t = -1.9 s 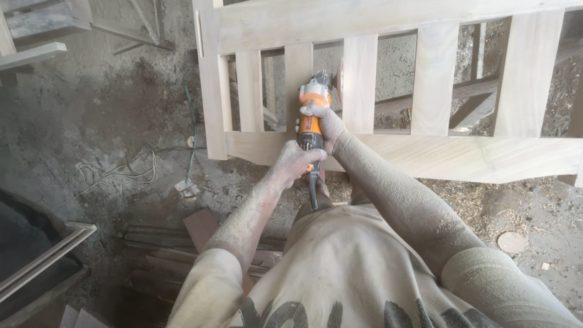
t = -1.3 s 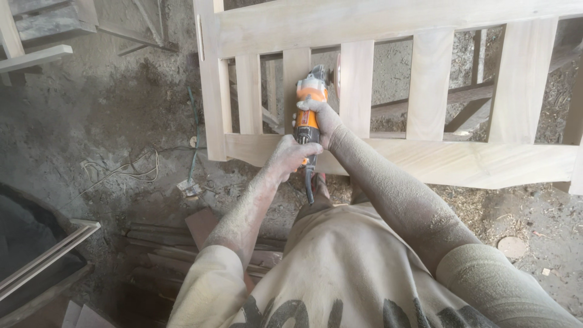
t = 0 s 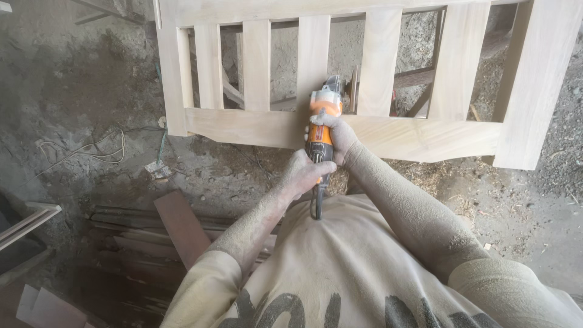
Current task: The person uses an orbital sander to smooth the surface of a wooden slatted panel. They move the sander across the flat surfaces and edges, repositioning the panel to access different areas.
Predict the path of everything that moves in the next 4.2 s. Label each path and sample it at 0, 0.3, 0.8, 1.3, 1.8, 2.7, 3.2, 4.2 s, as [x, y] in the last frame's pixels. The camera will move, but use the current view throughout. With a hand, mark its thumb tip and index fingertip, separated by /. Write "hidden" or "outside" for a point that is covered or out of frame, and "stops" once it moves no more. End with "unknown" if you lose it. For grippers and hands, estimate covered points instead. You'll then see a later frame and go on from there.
orange corded disc sander: [322, 121] [333, 91] [335, 66] [333, 116] [339, 107] [425, 105] [428, 69] [420, 129]
left hand: [333, 166]/[330, 165] [342, 140]/[338, 143] [346, 109]/[340, 113] [344, 160]/[342, 162] [353, 156]/[350, 159] [437, 153]/[430, 157] [444, 115]/[434, 121] [440, 176]/[430, 179]
right hand: [314, 118]/[312, 119] [321, 92]/[319, 93] [324, 62]/[322, 64] [322, 113]/[319, 111] [325, 107]/[321, 105] [409, 101]/[398, 100] [411, 64]/[401, 66] [405, 122]/[393, 122]

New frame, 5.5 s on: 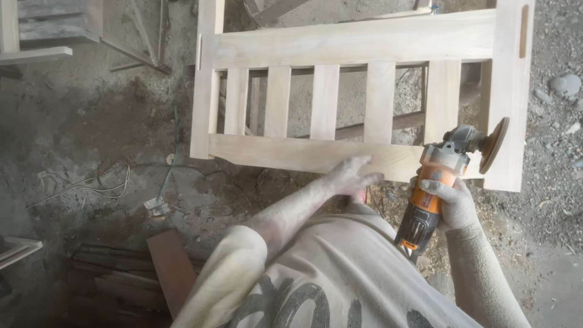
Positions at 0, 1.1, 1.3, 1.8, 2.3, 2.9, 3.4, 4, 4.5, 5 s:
orange corded disc sander: [437, 180] [35, 78] [36, 30] [107, 51] [164, 4] [158, 71] outside outside outside outside
left hand: [380, 176]/[369, 156] [66, 133]/[87, 132] [61, 99]/[76, 99] [94, 33]/[107, 33] outside outside outside outside outside outside
right hand: [424, 185]/[424, 166] [33, 74]/[32, 73] [26, 21]/[38, 13] [104, 45]/[119, 45] outside/[159, 10] [164, 61]/[169, 73] outside outside outside outside

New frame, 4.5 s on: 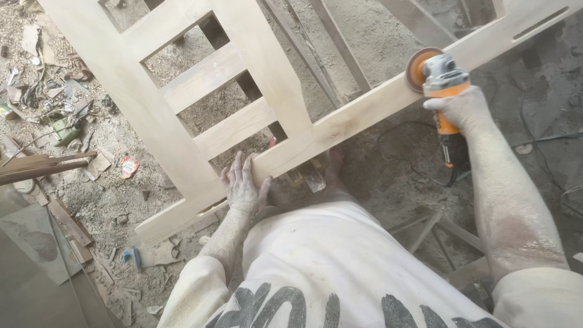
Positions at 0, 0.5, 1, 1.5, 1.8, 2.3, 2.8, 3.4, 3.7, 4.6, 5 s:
orange corded disc sander: [445, 97] [259, 205] [380, 161] [288, 173] [181, 230] [236, 218] [138, 254] [146, 252] [149, 251] [278, 205] [213, 224]
left hand: [269, 182]/[246, 159] [186, 231]/[183, 206] [178, 236]/[166, 204] [171, 237]/[163, 206] [129, 237]/[139, 225] [92, 277]/[95, 272] [104, 246]/[109, 239] [97, 268]/[103, 264] [100, 257]/[106, 253] [143, 234]/[147, 215] [127, 235]/[137, 225]
right hand: [430, 108]/[444, 100] [255, 215]/[263, 203] [362, 159]/[375, 153] [275, 187]/[291, 179] [176, 244]/[188, 229] [223, 221]/[237, 214] [130, 263]/[139, 251] [137, 264]/[148, 253] [140, 265]/[147, 255] [260, 204]/[272, 198] [200, 234]/[214, 223]

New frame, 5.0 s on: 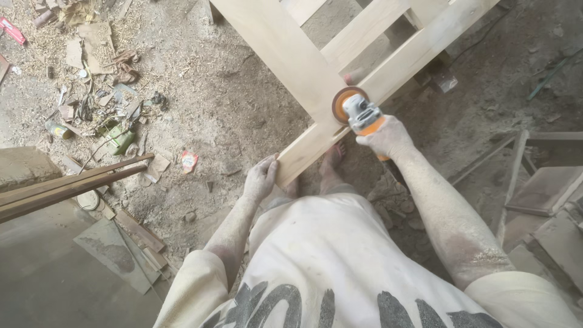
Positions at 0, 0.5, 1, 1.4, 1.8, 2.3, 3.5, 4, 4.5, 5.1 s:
orange corded disc sander: [371, 125] [334, 57] [335, 93] [303, 39] outside [323, 76] [392, 43] [418, 5] [348, 90] [257, 175]
left hand: [275, 163]/[276, 157] [273, 168]/[269, 163] [275, 172]/[272, 169] [269, 164]/[268, 163] [265, 162]/[262, 160] [245, 98]/[254, 99] [315, 111]/[306, 96] [321, 123]/[314, 117] [283, 153]/[275, 148] [222, 233]/[234, 198]
right hand: [359, 138]/[368, 126] [335, 80]/[343, 62] [356, 103]/[356, 91] [318, 56]/[317, 41] outside [331, 87]/[327, 70] [392, 63]/[396, 46] [405, 23]/[413, 17] [352, 116]/[357, 103] [242, 182]/[248, 162]

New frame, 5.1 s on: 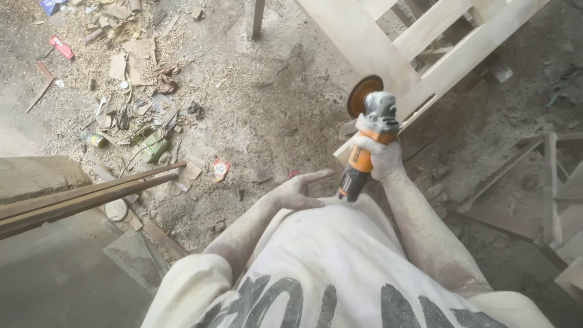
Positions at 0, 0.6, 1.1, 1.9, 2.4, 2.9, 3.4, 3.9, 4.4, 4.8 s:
orange corded disc sander: [372, 135] [511, 172] [413, 94] outside outside [362, 28] outside outside [407, 9] outside
left hand: [321, 205]/[327, 172] [181, 217]/[179, 216] [264, 71]/[267, 70] outside [247, 1]/[245, 4] [258, 27]/[257, 29] [259, 28]/[258, 30] [262, 19]/[258, 21] [261, 20]/[257, 21] [253, 20]/[248, 20]
right hand: [358, 141]/[359, 124] [478, 109]/[475, 109] [399, 86]/[409, 82] outside outside [357, 37]/[369, 30] outside outside [391, 19]/[402, 22] outside

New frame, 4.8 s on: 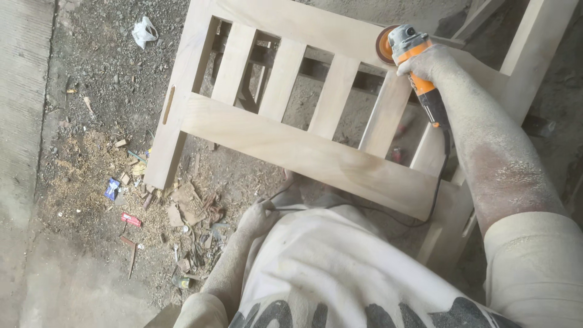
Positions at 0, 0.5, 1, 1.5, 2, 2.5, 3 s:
orange corded disc sander: [416, 64] [349, 137] [375, 41] [325, 145] [348, 49] [295, 116] [296, 26]
left hand: [278, 212]/[273, 209] [266, 209]/[266, 208] [265, 216]/[264, 215] [263, 215]/[262, 214] [244, 210]/[244, 209] [222, 189]/[222, 188] [223, 188]/[222, 186]
right hand: [399, 75]/[413, 60] [352, 154]/[351, 133] [358, 58]/[367, 48] [329, 158]/[332, 144] [334, 63]/[342, 50] [291, 126]/[295, 111] [287, 44]/[293, 37]

